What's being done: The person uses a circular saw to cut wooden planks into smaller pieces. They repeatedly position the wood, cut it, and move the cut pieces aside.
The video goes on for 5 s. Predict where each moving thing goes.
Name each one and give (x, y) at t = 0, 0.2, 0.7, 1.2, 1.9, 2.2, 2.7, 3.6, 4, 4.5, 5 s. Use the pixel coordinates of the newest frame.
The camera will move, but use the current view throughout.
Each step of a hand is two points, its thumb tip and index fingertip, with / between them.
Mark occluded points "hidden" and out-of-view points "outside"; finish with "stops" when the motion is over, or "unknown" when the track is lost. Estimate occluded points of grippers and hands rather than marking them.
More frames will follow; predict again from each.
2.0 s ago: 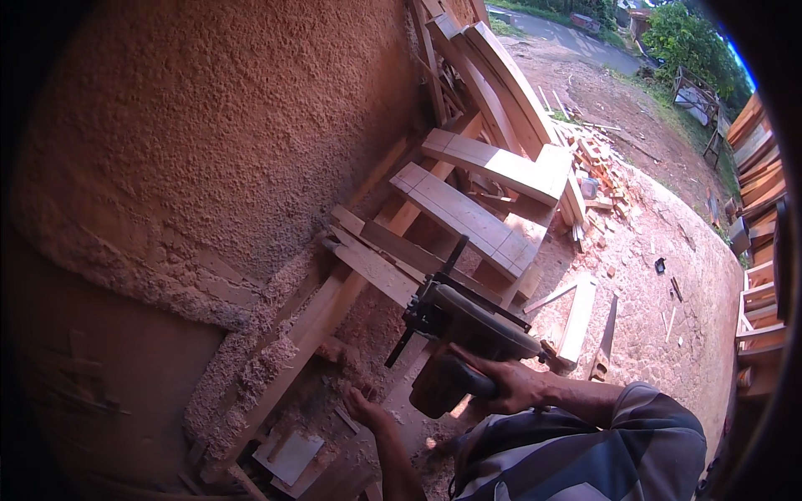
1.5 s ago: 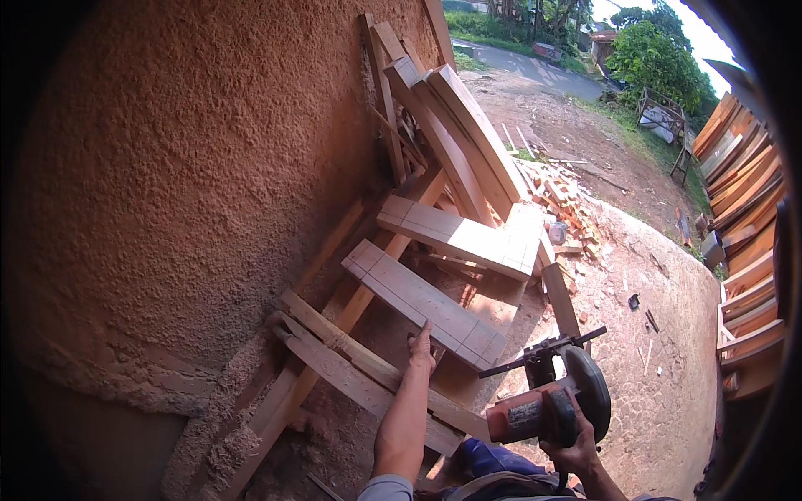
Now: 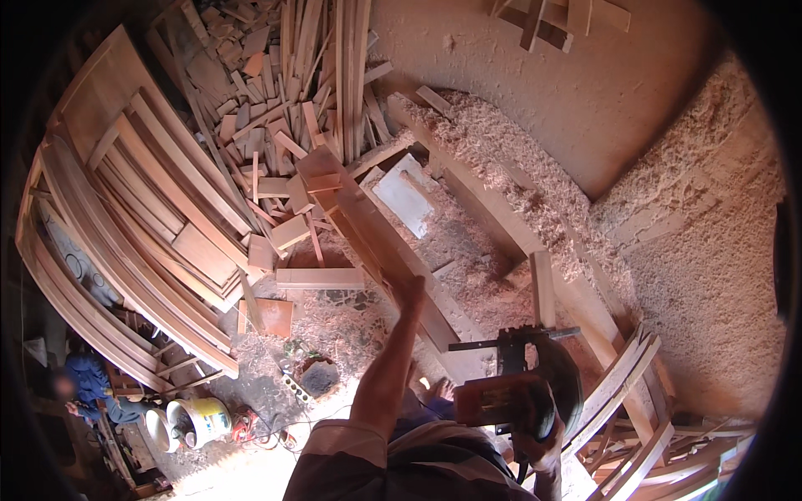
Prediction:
circular saw with red motor housing: (526, 391) (520, 380) (474, 379) (461, 374) (464, 372) (461, 371) (449, 352) (414, 300) (400, 282) (379, 252) (365, 231)
wide wooden plank with pencil lines: (386, 257) (396, 255) (404, 264) (401, 263) (401, 258) (402, 260) (400, 256) (397, 248) (394, 245) (385, 229) (379, 226)
left hand: (421, 278)/(382, 267) (417, 262)/(377, 252) (439, 277)/(432, 250) (444, 284)/(447, 270) (446, 283)/(449, 272) (443, 283)/(447, 271) (431, 266)/(437, 256) (405, 232)/(411, 221) (394, 220)/(401, 208) (379, 198)/(383, 190) (368, 188)/(374, 177)
right hand: (520, 436)/(537, 386) (517, 420)/(533, 372) (475, 414)/(486, 385) (458, 410)/(468, 385) (457, 412)/(467, 388) (455, 411)/(465, 387) (446, 394)/(453, 364) (408, 342)/(417, 317) (393, 325)/(403, 296) (371, 291)/(380, 262) (354, 267)/(366, 242)

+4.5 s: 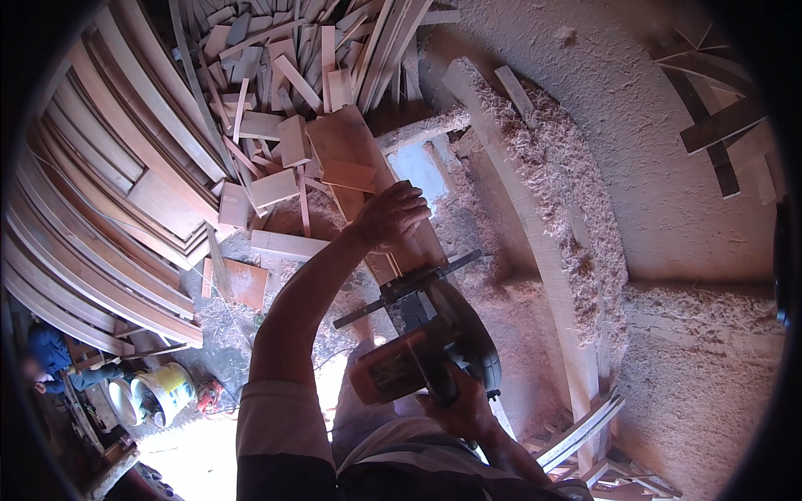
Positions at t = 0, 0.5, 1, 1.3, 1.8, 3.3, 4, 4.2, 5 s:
circular saw with red motor housing: (430, 342) (414, 311) (399, 285) (392, 268) (390, 251) (331, 96) (518, 329) (547, 393) (522, 442)
wide wooden plank with pencil lines: (414, 261) (405, 250) (397, 263) (397, 263) (397, 263) (397, 263) (397, 263) (406, 274) (340, 352)
left hand: (418, 223)/(426, 213) (403, 200)/(416, 187) (331, 170)/(335, 156) (293, 276)/(306, 268) (319, 286)/(330, 277) (252, 157)/(256, 137) (415, 306)/(382, 292) (447, 323)/(404, 298) (329, 344)/(327, 342)
right hand: (419, 399)/(430, 357) (403, 373)/(415, 329) (387, 345)/(402, 313) (381, 325)/(394, 295) (372, 299)/(385, 264) (340, 160)/(349, 124) (519, 377)/(530, 356) (538, 430)/(549, 410) (521, 474)/(538, 442)

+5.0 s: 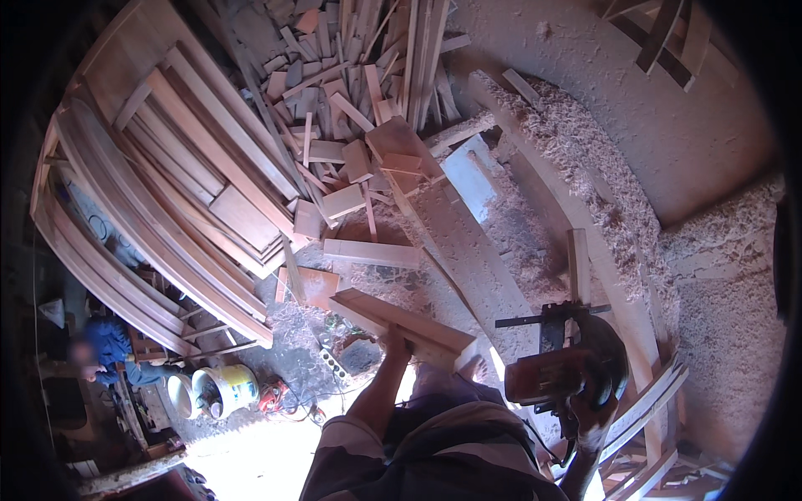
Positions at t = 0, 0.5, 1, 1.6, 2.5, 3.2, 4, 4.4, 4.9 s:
circular saw with red motor housing: (571, 363) (575, 398) (601, 486) outside outside (612, 474) (594, 409) (560, 394) (541, 395)
wide wooden plank with pencil lines: (403, 328) (379, 270) hidden hidden hidden (355, 301) stops
wooden plank with pencil lines: (645, 477) (645, 477) (645, 477) (645, 477) (638, 473) (540, 336) (474, 264) (491, 271) (484, 269)
left hand: (392, 315)/(391, 320) (376, 248)/(368, 242) (586, 327)/(583, 314) (632, 463)/(628, 459) (638, 461)/(632, 463) (531, 364)/(517, 325) (492, 271)/(449, 255) (508, 276)/(495, 248) (518, 294)/(523, 279)
right hand: (576, 403)/(588, 363) (555, 427)/(574, 408) (577, 498)/(596, 488) outside outside (599, 486)/(616, 464) (587, 440)/(597, 415) (555, 429)/(566, 401) (535, 428)/(543, 393)

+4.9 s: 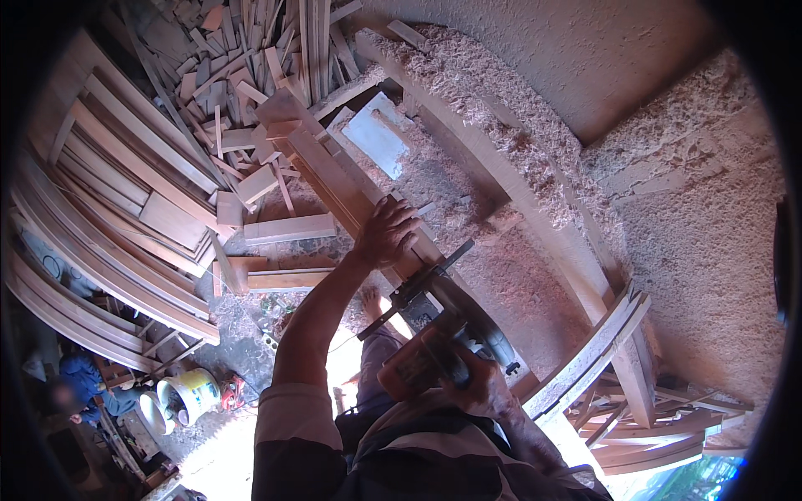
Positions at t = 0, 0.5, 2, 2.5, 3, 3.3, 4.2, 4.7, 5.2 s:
circular saw with red motor housing: (445, 341) (441, 334) (407, 297) (377, 258) (344, 217) (331, 200) (301, 162) (290, 151) (287, 144)
wooden plank with pencil lines: (366, 213) (363, 213) (353, 197) (339, 183) (324, 165) (316, 158) (302, 148) (264, 160) (264, 160)
left hand: (414, 235)/(418, 219) (414, 231)/(417, 219) (387, 205)/(392, 191) (364, 179)/(369, 166) (343, 156)/(345, 147) (332, 144)/(335, 134) (312, 120)/(318, 111) (230, 170)/(237, 167) (249, 183)/(259, 180)
right hand: (447, 381)/(446, 338) (441, 382)/(444, 335) (408, 345)/(410, 302) (372, 309)/(382, 271) (338, 264)/(350, 235) (323, 245)/(332, 217) (288, 198)/(303, 179) (280, 179)/(294, 161) (272, 164)/(285, 150)

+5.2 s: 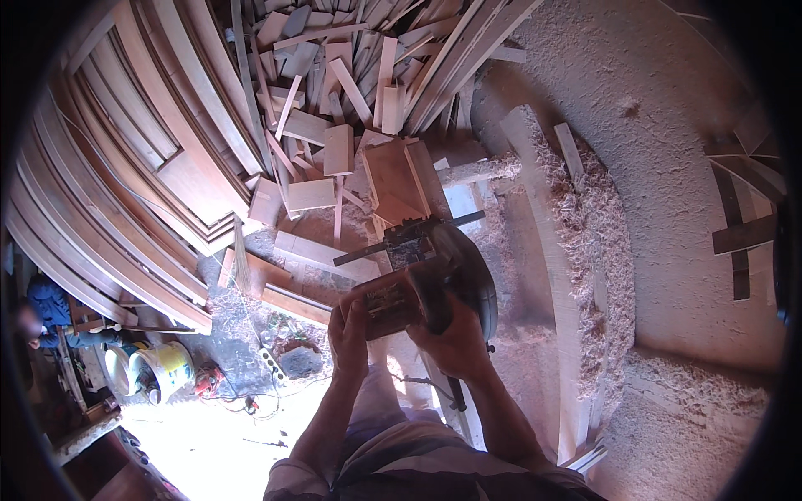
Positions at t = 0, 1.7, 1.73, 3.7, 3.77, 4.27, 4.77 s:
circular saw with red motor housing: (426, 286) (483, 283) (495, 311) outside outside outside outside
left hand: (354, 302)/(363, 293) (359, 301)/(372, 275) (359, 309)/(377, 286) (404, 331)/(388, 304) (423, 340)/(410, 313) (502, 397)/(510, 378) (494, 490)/(506, 487)
right hand: (411, 327)/(424, 300) (483, 338)/(498, 305) (492, 354)/(507, 323) outside outside outside outside

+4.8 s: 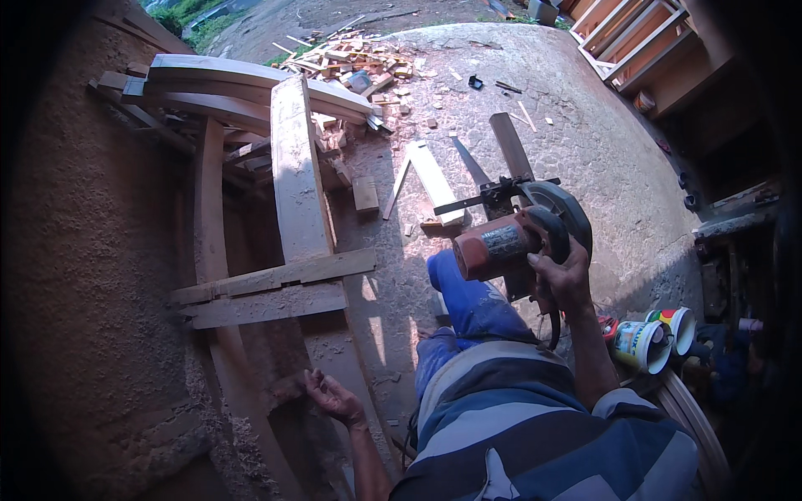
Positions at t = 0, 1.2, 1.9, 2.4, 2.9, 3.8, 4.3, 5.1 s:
circular saw with red motor housing: (524, 235) (566, 206) (548, 164) (492, 144) (367, 338) (307, 443) (356, 466) (373, 472)
notched wooden plank with pencil lines: (435, 182) (436, 181) (412, 145) (280, 283) (360, 483) outside outside outside
left hand: (327, 379)/(309, 371) (452, 229)/(439, 235) (457, 228)/(445, 225) (331, 266)/(302, 278) (380, 447)/(375, 464) (379, 483)/(406, 495) (369, 497)/outside (362, 480)/(353, 486)
right hand: (532, 258)/(532, 231) (574, 202)/(575, 201) (556, 172)/(550, 161) (500, 169)/(484, 144) (400, 321)/(366, 306) (311, 433)/(298, 441) (364, 452)/(347, 461) (379, 459)/(368, 469)

